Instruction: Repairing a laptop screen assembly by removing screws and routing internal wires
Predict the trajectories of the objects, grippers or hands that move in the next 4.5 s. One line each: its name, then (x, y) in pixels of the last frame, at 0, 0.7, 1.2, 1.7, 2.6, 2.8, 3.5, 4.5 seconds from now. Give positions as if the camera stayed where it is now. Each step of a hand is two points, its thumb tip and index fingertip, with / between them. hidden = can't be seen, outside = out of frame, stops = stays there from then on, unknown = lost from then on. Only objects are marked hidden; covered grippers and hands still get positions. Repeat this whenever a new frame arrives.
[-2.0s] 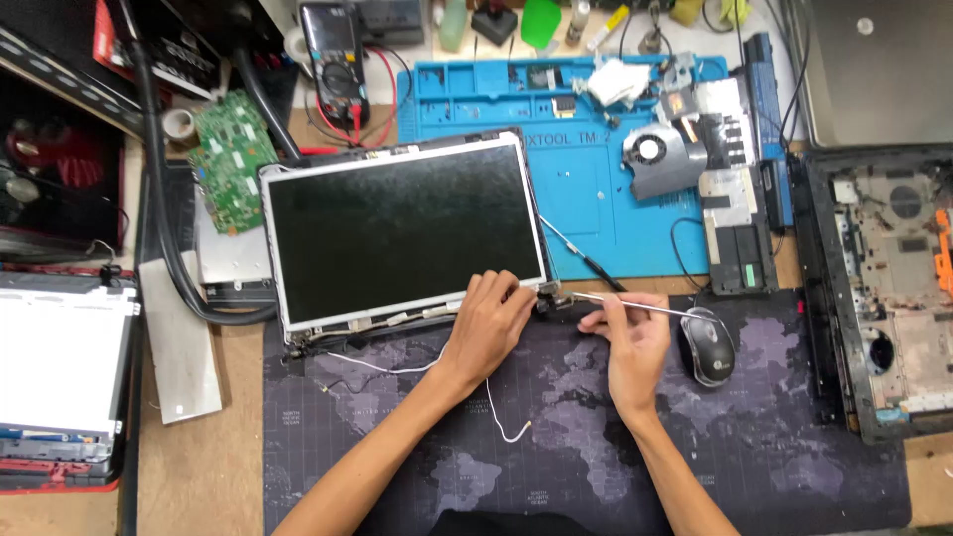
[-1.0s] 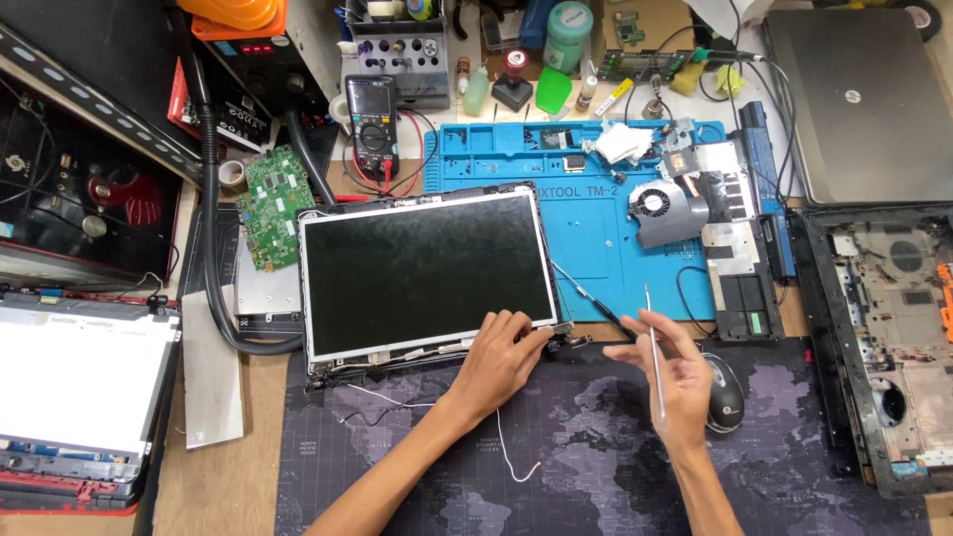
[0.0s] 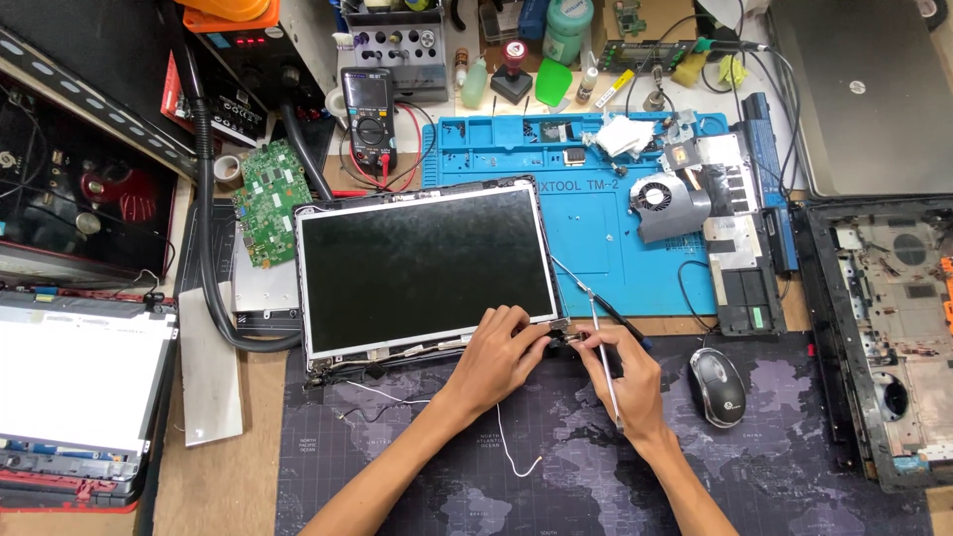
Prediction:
right hand: (577, 349)/(585, 345) (567, 342)/(579, 348) (586, 338)/(598, 344) stops

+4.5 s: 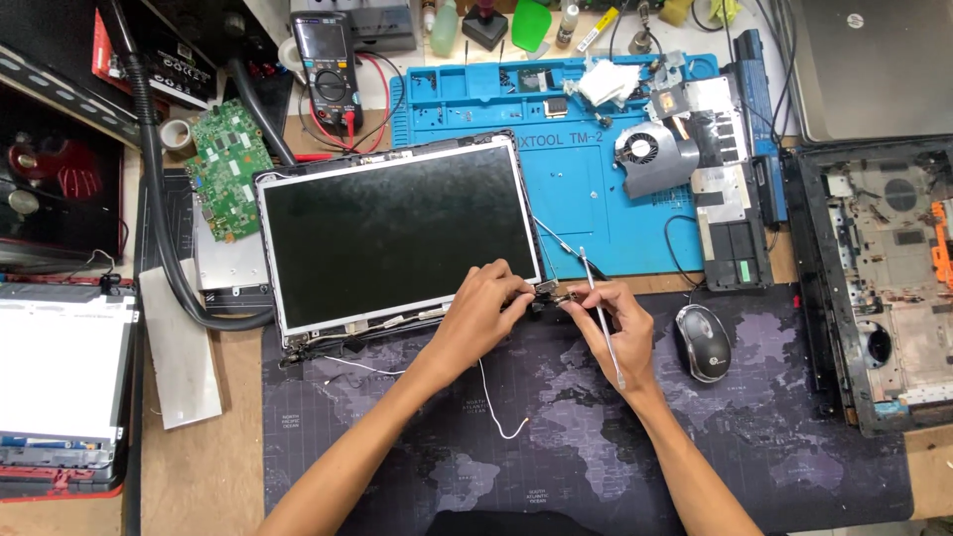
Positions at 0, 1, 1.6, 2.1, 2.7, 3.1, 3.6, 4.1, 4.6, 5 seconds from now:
thin silver pry tool: (602, 319) (601, 318) (597, 323) (598, 326) (589, 325) (585, 323) (588, 323) (589, 317) (615, 270) (635, 234)
left hand: (529, 299)/(528, 299) (531, 303)/(533, 303) (526, 309)/(531, 301) (529, 306)/(527, 304) (525, 308)/(529, 292) (523, 308)/(525, 296) (528, 310)/(540, 266) (529, 310)/(544, 268) (530, 318)/(541, 272) (532, 310)/(542, 271)
right hand: (571, 303)/(589, 306) (571, 302)/(588, 307) (566, 306)/(585, 311) (564, 313)/(580, 313) (553, 312)/(573, 317) (549, 308)/(569, 312) (551, 309)/(570, 311) (552, 308)/(567, 307) (627, 259)/(645, 274) (626, 250)/(639, 228)

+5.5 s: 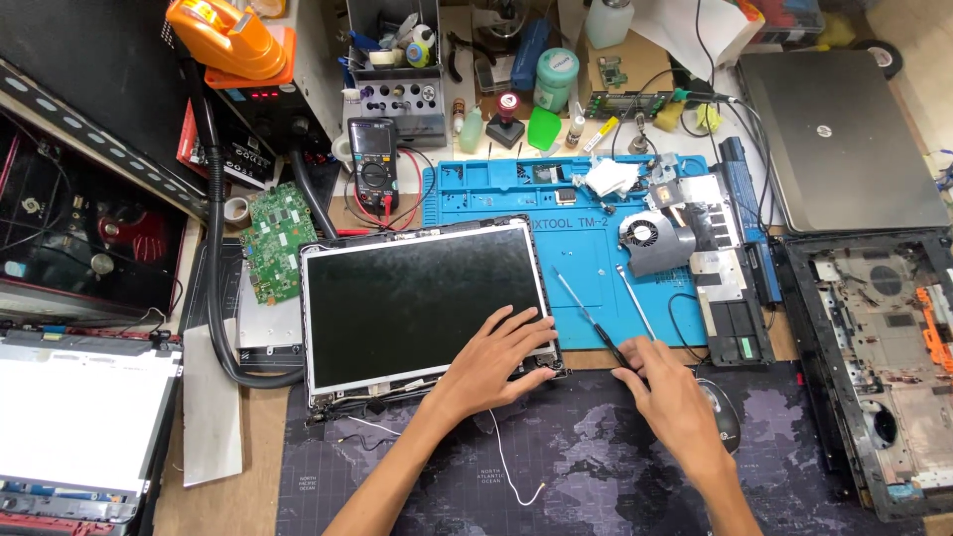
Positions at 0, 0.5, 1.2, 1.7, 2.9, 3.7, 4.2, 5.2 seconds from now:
thin silver pry tool: (639, 308) (639, 308) (639, 308) (639, 308) (501, 260) (395, 96) hidden hidden
black screwdriver with blue cap: (599, 329) (652, 325) (643, 300) (650, 293) (635, 328) (630, 335) (626, 334) (620, 321)
left hand: (554, 374)/(558, 335) (554, 373)/(558, 336) (557, 353)/(557, 334) (564, 327)/(564, 315) (481, 222)/(476, 207) (392, 84)/(391, 91) (409, 103)/(410, 107) (541, 303)/(545, 287)
right hand: (617, 373)/(623, 358) (683, 325)/(682, 310) (623, 316)/(631, 301) (635, 309)/(640, 292) (618, 284)/(604, 291) (617, 292)/(605, 294) (614, 298)/(599, 283) (612, 293)/(610, 270)

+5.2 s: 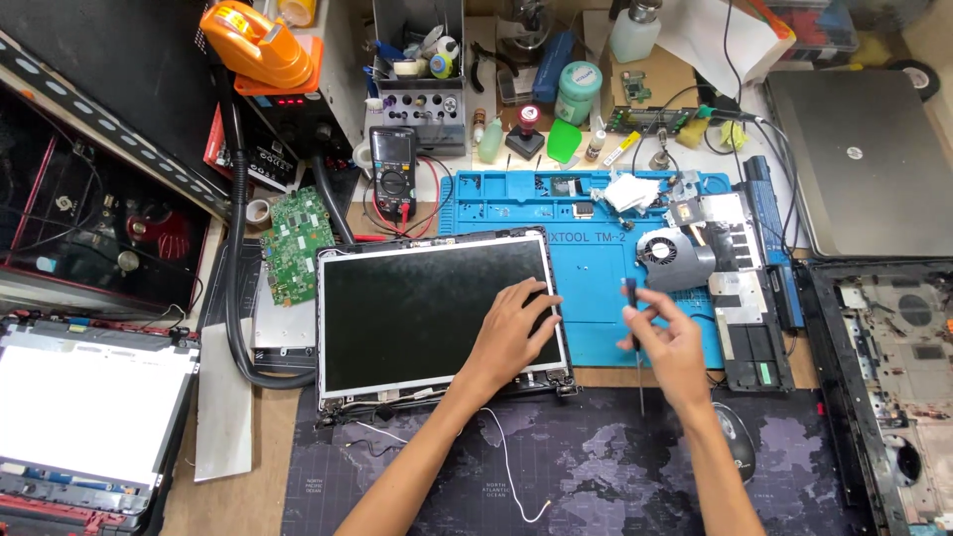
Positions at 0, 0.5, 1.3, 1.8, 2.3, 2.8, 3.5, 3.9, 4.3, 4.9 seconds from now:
black screwdriver with blue cap: (636, 342) (660, 261) (657, 257) (668, 263) (678, 260) (681, 266) (591, 371) (589, 384) (587, 374) (579, 375)
left hand: (556, 319)/(559, 303) (574, 302)/(572, 280) (578, 289)/(577, 266) (582, 285)/(581, 275) (581, 272)/(585, 277) (577, 277)/(583, 285) (543, 359)/(547, 318) (546, 358)/(548, 318) (532, 367)/(542, 326) (510, 354)/(537, 327)
right hand: (628, 313)/(627, 289) (684, 252)/(698, 244) (688, 253)/(703, 244) (705, 253)/(723, 244) (724, 253)/(738, 248) (728, 259)/(743, 255) (605, 375)/(632, 364) (576, 389)/(604, 381) (594, 373)/(612, 369) (606, 382)/(616, 380)

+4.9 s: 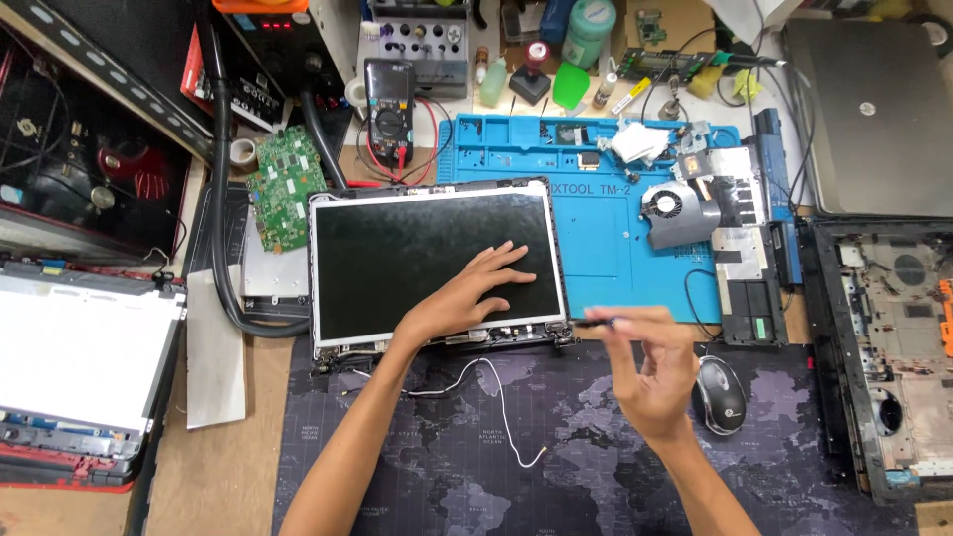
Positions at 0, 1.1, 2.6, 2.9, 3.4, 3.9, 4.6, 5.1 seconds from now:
black screwdriver with blue cap: (584, 323) (682, 237) (630, 233) (630, 234) (631, 234) (630, 236) (615, 243) (590, 249)
tiny screw: hidden hidden (552, 243) (551, 244) (551, 244) (552, 245) (535, 260) (514, 276)
left hand: (508, 307)/(537, 280) (534, 304)/(544, 282) (548, 254)/(545, 248) (544, 250)/(544, 247) (546, 248)/(547, 248) (548, 248)/(549, 249) (471, 219)/(468, 208) (348, 246)/(326, 231)
right hand: (611, 331)/(622, 328) (711, 237)/(733, 227) (658, 229)/(671, 218) (659, 230)/(672, 218) (659, 230)/(673, 219) (666, 228)/(672, 221) (657, 232)/(653, 228) (631, 231)/(626, 226)

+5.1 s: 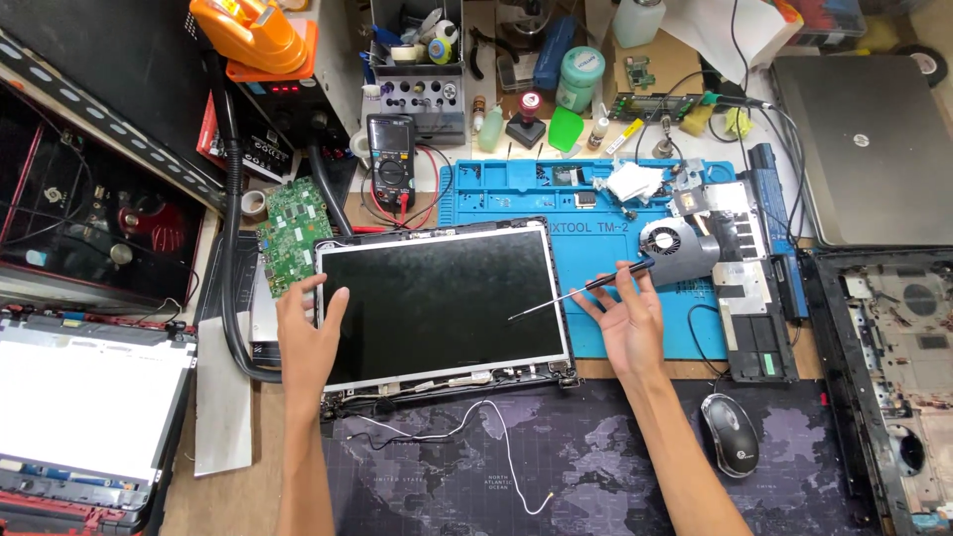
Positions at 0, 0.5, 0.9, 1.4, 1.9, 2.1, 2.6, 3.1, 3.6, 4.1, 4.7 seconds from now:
laptop screen assembly: (442, 313) (437, 317) (434, 315) (439, 314) (496, 326) stops
black screwdriver with blue cap: (585, 289) (586, 289) (584, 290) (584, 296) (636, 320) (637, 319) (630, 314) (695, 262) (666, 212) (650, 215) (466, 237)
tiny screw: (511, 317) (513, 321) (508, 324) (510, 334) (550, 353) (552, 348) (544, 334) hidden hidden hidden hidden
left hand: (346, 294)/(326, 279) (320, 287)/(303, 264) (320, 295)/(288, 258) (321, 294)/(293, 261) (385, 299)/(367, 264) (396, 304)/(377, 271) (408, 309)/(391, 277) (384, 296)/(391, 280) (388, 296)/(395, 286) (384, 293)/(394, 284) (384, 310)/(384, 293)
right hand: (624, 271)/(621, 265) (625, 270)/(622, 264) (623, 270)/(619, 265) (622, 276)/(618, 270) (675, 302)/(675, 293) (680, 303)/(678, 294) (675, 303)/(673, 296) (734, 261)/(770, 240) (674, 203)/(716, 177) (656, 206)/(697, 181) (468, 229)/(502, 193)

